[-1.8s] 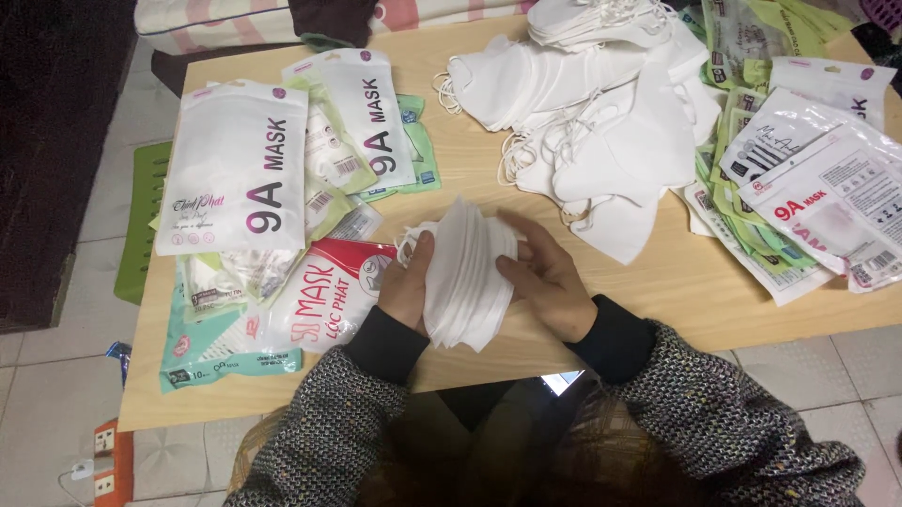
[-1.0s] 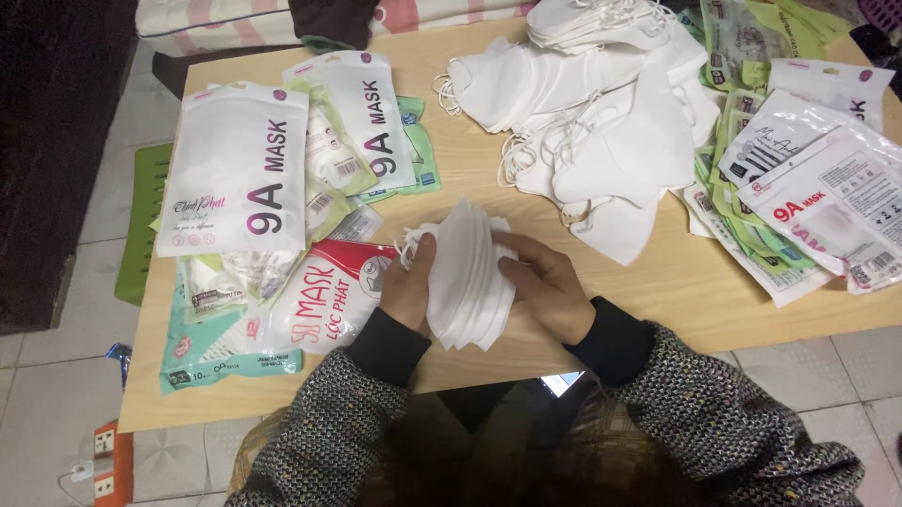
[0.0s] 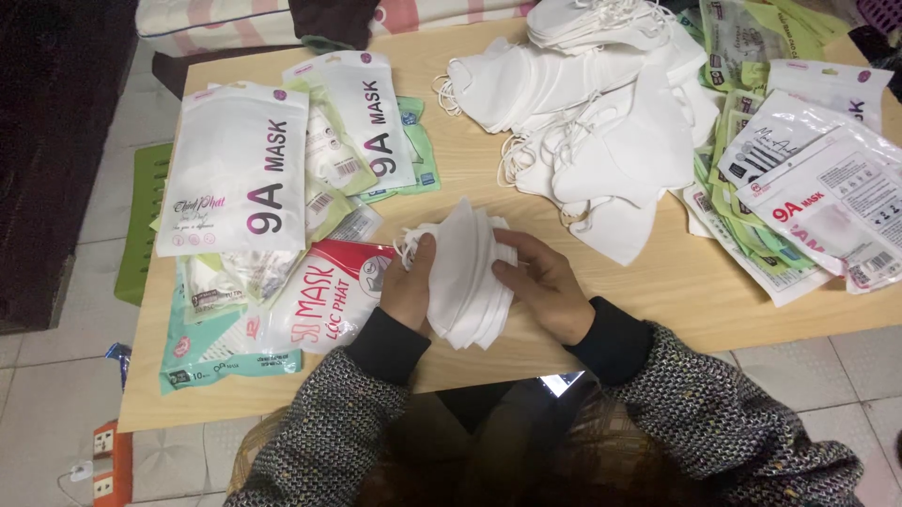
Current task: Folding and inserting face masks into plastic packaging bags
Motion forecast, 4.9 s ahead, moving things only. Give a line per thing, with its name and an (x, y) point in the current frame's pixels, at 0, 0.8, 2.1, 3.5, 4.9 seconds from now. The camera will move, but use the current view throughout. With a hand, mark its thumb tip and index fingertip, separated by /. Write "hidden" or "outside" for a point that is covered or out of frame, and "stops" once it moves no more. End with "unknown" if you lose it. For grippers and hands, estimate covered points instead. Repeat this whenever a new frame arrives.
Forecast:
stack of white face masks: (465, 276) (461, 270) (414, 221) (413, 220) (524, 285)
clear bag with red 9A MASK print: (834, 206) (834, 206) (858, 204) (479, 294) (431, 269)
left hand: (426, 231)/(434, 238) (438, 245)/(431, 236) (414, 233)/(385, 207) (415, 236)/(396, 216) (484, 288)/(478, 275)
right hand: (500, 261)/(494, 231) (487, 278)/(491, 231) (785, 265)/(782, 236) (549, 246)/(535, 217) (526, 280)/(527, 258)

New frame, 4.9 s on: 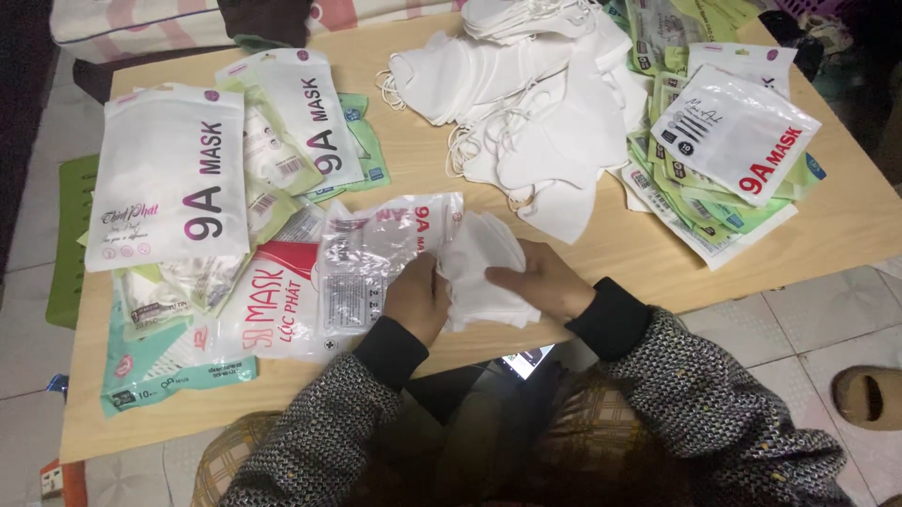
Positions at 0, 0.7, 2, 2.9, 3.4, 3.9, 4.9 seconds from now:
stack of white face masks: (482, 270) (475, 260) (466, 249) hidden hidden hidden hidden
clear bag with red 9A MASK print: (390, 263) (387, 263) (444, 269) (432, 184) (397, 95) (352, 103) (352, 103)
left hand: (444, 278)/(438, 266) (461, 281)/(459, 272) (422, 278)/(410, 249) (331, 217)/(352, 217) (182, 206)/(213, 184) (196, 212)/(210, 194) (361, 227)/(369, 219)
right hand: (482, 264)/(482, 243) (459, 256)/(473, 239) (503, 204)/(495, 203) (439, 233)/(432, 225) (445, 116)/(447, 112) (372, 237)/(362, 231) (609, 173)/(611, 133)

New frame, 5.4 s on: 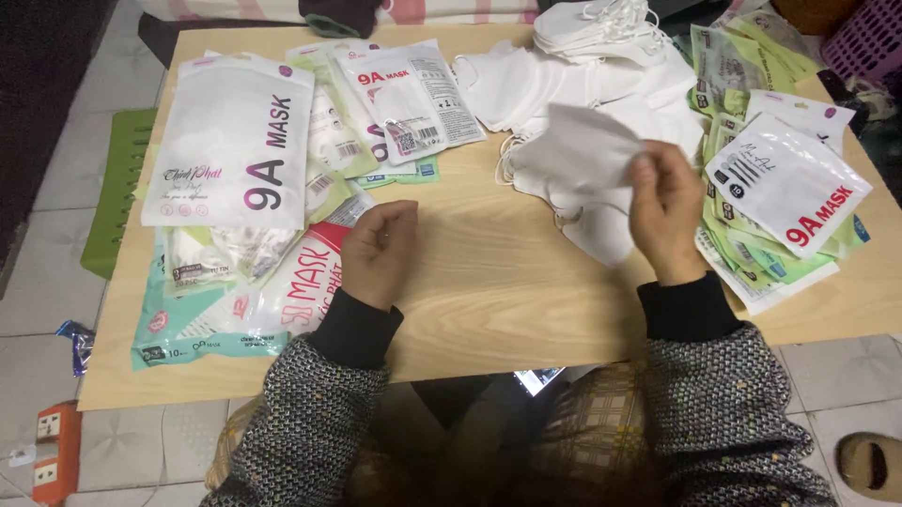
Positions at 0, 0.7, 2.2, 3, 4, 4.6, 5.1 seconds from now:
white folded face mask: (585, 148) (451, 238) hidden hidden hidden hidden hidden
white folded face mask: hidden (606, 167) (482, 300) (474, 294) (478, 273) (465, 249) (433, 223)
white folded face mask: hidden hidden (606, 145) (606, 145) (606, 145) (605, 139) (553, 242)
left hand: (408, 212)/(411, 202) (410, 222)/(419, 214) (462, 261)/(470, 256) (469, 252)/(476, 244) (456, 256)/(455, 252) (436, 239)/(440, 231) (408, 223)/(410, 212)
right hand: (648, 157)/(637, 151) (624, 196)/(625, 159) (494, 266)/(478, 243) (492, 255)/(478, 231) (551, 209)/(535, 193) (648, 175)/(642, 166) (597, 186)/(593, 171)

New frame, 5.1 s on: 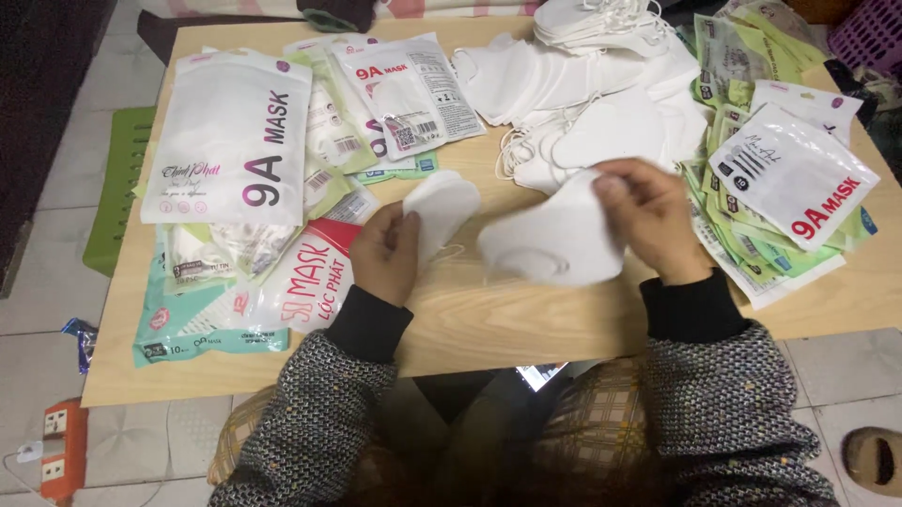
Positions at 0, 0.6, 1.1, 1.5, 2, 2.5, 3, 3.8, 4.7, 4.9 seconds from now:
white folded face mask: (555, 237) (483, 289) (475, 266) (481, 262) (474, 264) (457, 246) stops
white folded face mask: hidden hidden hidden hidden (614, 139) (613, 132) (605, 138) (598, 149) stops
left hand: (409, 219)/(411, 208) (468, 251)/(473, 239) (429, 232)/(435, 228) (429, 230)/(433, 226) (440, 236)/(444, 233) (413, 228)/(406, 200) (420, 230)/(441, 215) (427, 234)/(441, 215) stops
right hand: (600, 180)/(596, 165) (496, 246)/(494, 232) (516, 246)/(518, 222) (531, 236)/(533, 223) (515, 238)/(517, 226) (643, 187)/(642, 160) (638, 176)/(632, 166) (614, 211)/(613, 185) (603, 211)/(608, 179) (600, 209)/(607, 187)

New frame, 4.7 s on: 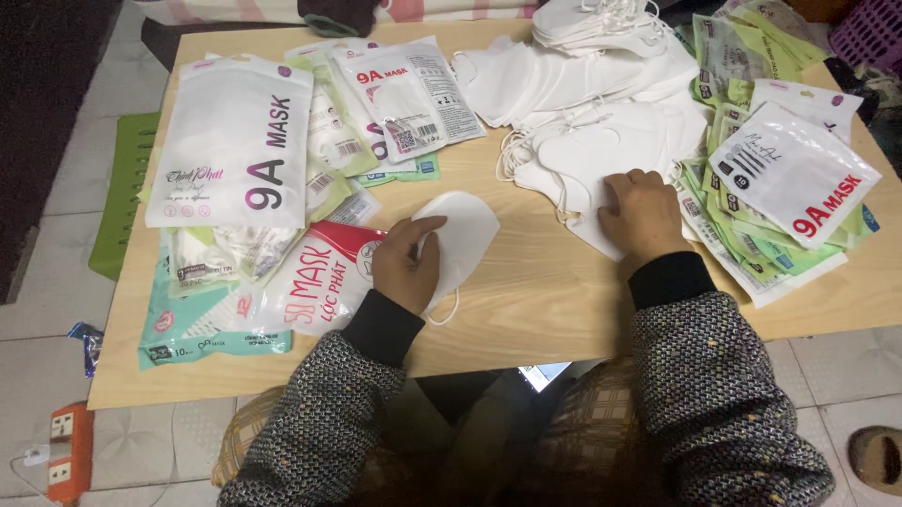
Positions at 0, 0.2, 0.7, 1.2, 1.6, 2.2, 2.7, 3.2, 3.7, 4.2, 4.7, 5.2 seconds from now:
white folded face mask: (599, 155) (599, 156) (590, 180) (486, 287) (476, 265) (466, 258) (439, 236) hidden hidden hidden hidden hidden
white folded face mask: hidden hidden hidden (597, 150) (597, 150) (598, 154) (525, 270) (478, 269) (463, 253) (445, 240) hidden hidden
white folded face mask: hidden hidden hidden hidden hidden hidden hidden (594, 152) (595, 153) (541, 243) (481, 285) (468, 258)
left hand: (430, 237)/(443, 220) (430, 238)/(443, 220) (424, 234)/(435, 217) (469, 245)/(467, 233) (448, 246)/(452, 221) (437, 239)/(444, 223) (415, 222)/(422, 209) (453, 248)/(453, 230) (436, 235)/(444, 219) (429, 225)/(435, 214) (468, 241)/(468, 239) (435, 239)/(435, 229)
right hand: (604, 213)/(609, 181) (601, 211)/(608, 188) (627, 170)/(630, 155) (490, 253)/(486, 242) (556, 211)/(553, 193) (607, 198)/(607, 187) (548, 226)/(530, 219) (539, 214)/(532, 200) (609, 200)/(602, 188) (558, 233)/(544, 222) (515, 245)/(502, 237) (629, 195)/(630, 169)

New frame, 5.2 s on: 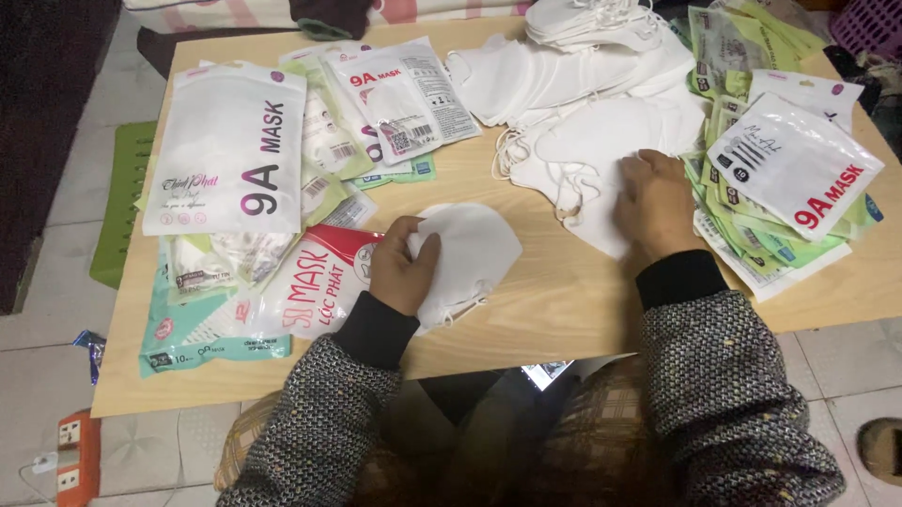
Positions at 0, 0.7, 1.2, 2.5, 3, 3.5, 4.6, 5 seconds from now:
white folded face mask: (598, 138) (575, 183) (482, 275) (465, 257) hidden hidden hidden hidden
white folded face mask: hidden hidden (605, 142) (564, 185) (475, 288) (455, 274) (469, 263) (472, 276)
left hand: (431, 239)/(431, 229) (425, 235)/(436, 221) (482, 262)/(472, 239) (432, 237)/(439, 222) (471, 263)/(467, 238) (436, 242)/(418, 216) (495, 286)/(463, 253) (505, 274)/(470, 241)
right hand: (625, 191)/(625, 165) (643, 149)/(632, 144) (491, 243)/(482, 237) (631, 150)/(621, 146) (480, 251)/(472, 240) (496, 303)/(467, 240) (496, 278)/(495, 242) (491, 272)/(499, 244)

